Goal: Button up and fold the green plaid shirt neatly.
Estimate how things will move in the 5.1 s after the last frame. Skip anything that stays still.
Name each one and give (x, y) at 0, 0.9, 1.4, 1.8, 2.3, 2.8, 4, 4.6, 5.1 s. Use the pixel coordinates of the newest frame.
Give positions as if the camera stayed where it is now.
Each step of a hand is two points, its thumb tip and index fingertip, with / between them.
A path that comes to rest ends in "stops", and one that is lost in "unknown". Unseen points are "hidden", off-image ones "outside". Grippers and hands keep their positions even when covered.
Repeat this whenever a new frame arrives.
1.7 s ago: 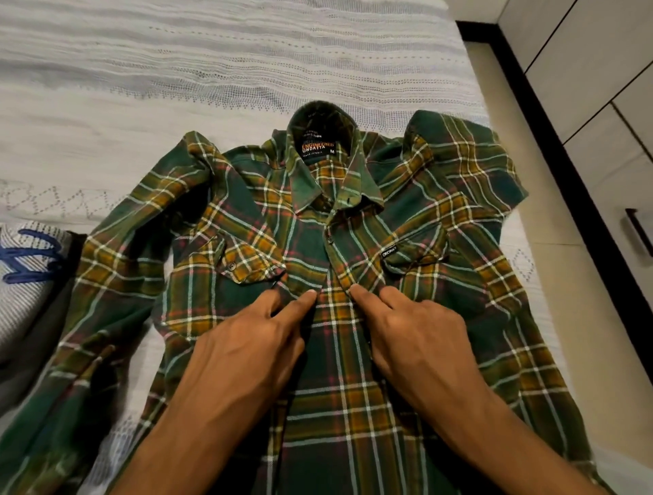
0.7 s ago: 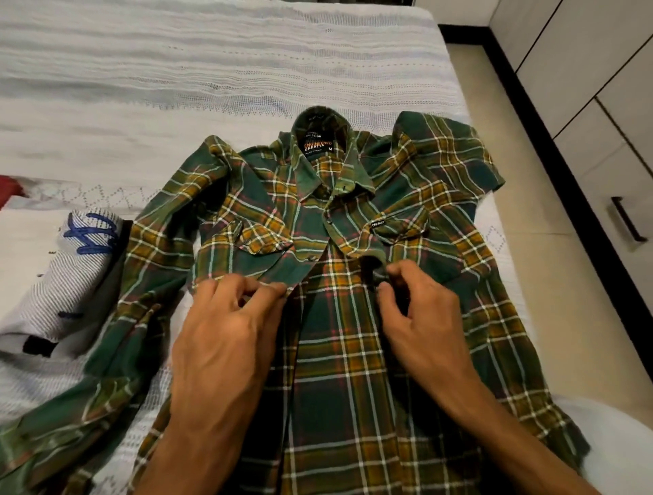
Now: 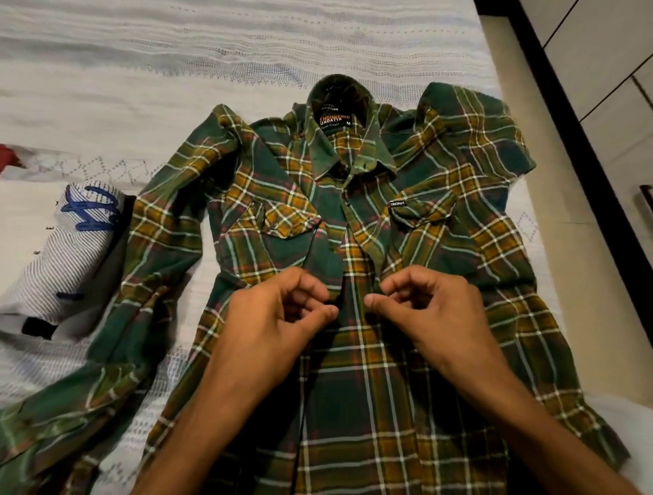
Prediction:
green plaid shirt: (349, 322) (344, 307) (344, 312) (343, 310) (351, 321) (352, 344) (346, 316) (353, 320) (351, 324)
left hand: (333, 311)/(324, 300) (341, 297)/(331, 282) (338, 306)/(358, 271) (344, 291)/(356, 269) (350, 331)/(342, 277) (301, 344)/(301, 329) (340, 292)/(338, 282) (353, 306)/(351, 294) (348, 298)/(344, 297)
right hand: (370, 298)/(381, 296) (349, 307)/(350, 297) (347, 303)/(345, 291) (363, 291)/(355, 282) (396, 336)/(394, 314) (425, 383)/(421, 350) (355, 295)/(359, 289) (356, 295)/(361, 299) (357, 299)/(358, 299)

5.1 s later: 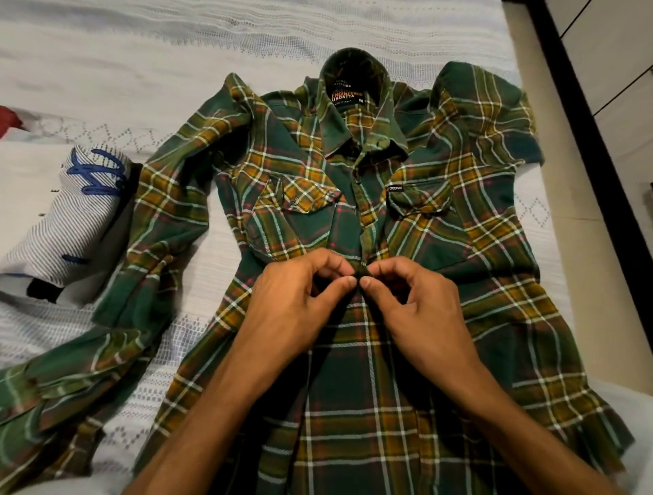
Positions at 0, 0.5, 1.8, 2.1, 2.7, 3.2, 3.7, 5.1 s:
green plaid shirt: (357, 301) (352, 299) (350, 300) (352, 302) (358, 325) (360, 314) (355, 316) (355, 328)
left hand: (355, 276)/(352, 274) (349, 277)/(350, 273) (341, 274)/(360, 259) (352, 280)/(358, 259) (296, 353)/(286, 338) (310, 347)/(304, 353) (302, 339)/(283, 352) (292, 447)/(285, 430)
right hand: (364, 277)/(366, 277) (360, 285)/(361, 268) (373, 305)/(366, 287) (393, 349)/(388, 321) (430, 387)/(436, 361) (411, 408)/(404, 370) (373, 386)/(374, 370) (401, 378)/(403, 358)

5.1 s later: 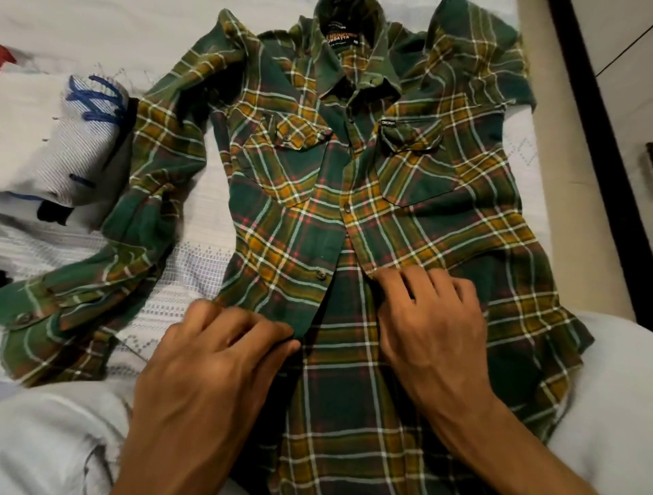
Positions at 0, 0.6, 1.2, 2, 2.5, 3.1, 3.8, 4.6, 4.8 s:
left hand: (288, 340)/(281, 330) (303, 365)/(287, 351) (305, 365)/(295, 360) (341, 359)/(327, 351) (335, 361)/(317, 353) (300, 361)/(292, 359) (359, 358)/(347, 340) (328, 345)/(336, 338) (339, 348)/(369, 323)
right hand: (386, 288)/(390, 278) (398, 344)/(392, 300) (402, 351)/(412, 346) (381, 410)/(395, 382) (374, 365)/(395, 356) (385, 360)/(393, 354) (365, 370)/(366, 361) (349, 369)/(349, 347) (349, 362)/(350, 345)

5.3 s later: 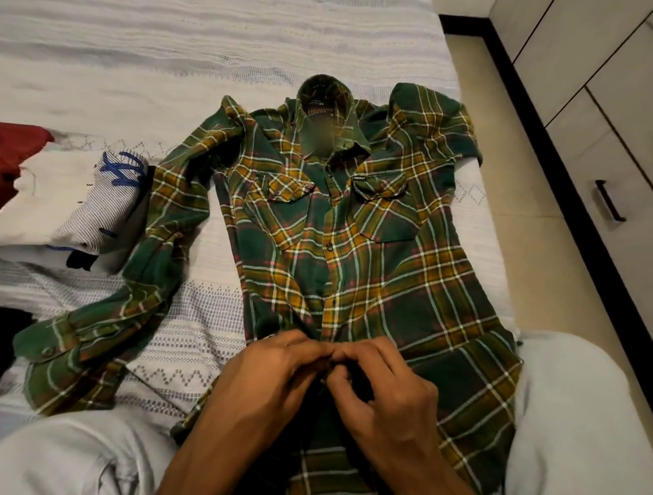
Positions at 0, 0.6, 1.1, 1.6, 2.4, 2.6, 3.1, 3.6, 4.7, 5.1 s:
green plaid shirt: (330, 268) (331, 270) (333, 274) (333, 274) (337, 294) (333, 299) (338, 296) (340, 299) (337, 293) (337, 288)
left hand: (329, 361)/(348, 336) (327, 360)/(339, 346) (333, 362)/(334, 351) (324, 360)/(332, 348) (275, 420)/(269, 406) (268, 423)/(269, 395) (303, 430)/(287, 428) (338, 456)/(331, 466) (343, 450)/(343, 461) (330, 446)/(339, 463)
right hand: (341, 362)/(337, 353) (338, 365)/(333, 352) (342, 365)/(336, 343) (334, 354)/(330, 345) (385, 444)/(387, 424) (377, 472)/(385, 445) (372, 468)/(371, 444) (363, 459)/(364, 445) (354, 456)/(355, 446) (341, 466)/(342, 442)

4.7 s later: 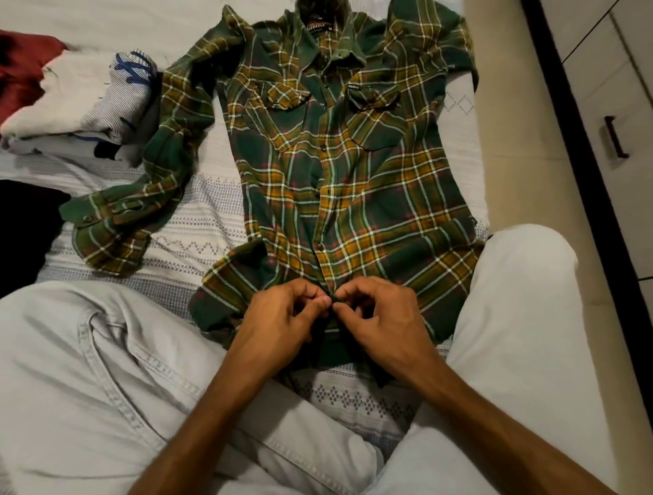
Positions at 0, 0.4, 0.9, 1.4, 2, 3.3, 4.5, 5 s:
green plaid shirt: (324, 171) (325, 170) (323, 173) (324, 176) (328, 183) (334, 205) (331, 210) (330, 202)
left hand: (327, 297)/(327, 305) (317, 297)/(324, 310) (315, 335)/(301, 314) (315, 317)/(313, 325) (252, 340)/(262, 301) (298, 410)/(290, 382) (316, 413)/(315, 396) (316, 424)/(314, 410)
right hand: (335, 302)/(337, 296) (325, 308)/(326, 294) (323, 306)/(325, 298) (344, 316)/(342, 285) (385, 385)/(389, 347) (386, 376)/(388, 360) (354, 409)/(355, 386) (341, 416)/(353, 412)

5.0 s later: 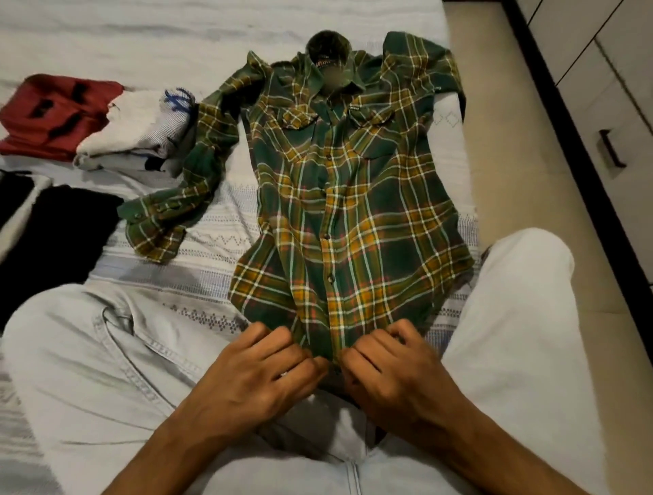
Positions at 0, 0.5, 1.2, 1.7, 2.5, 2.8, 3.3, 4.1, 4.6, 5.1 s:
green plaid shirt: (331, 192) (328, 173) (329, 179) outside outside (391, 14) outside (322, 74) (329, 136) (330, 154)
left hand: (320, 368)/(319, 359) (277, 164)/(276, 164) (288, 67)/(277, 65) outside unknown
right hand: (341, 363)/(352, 365) (383, 148)/(387, 149) (361, 66)/(367, 67) outside unknown

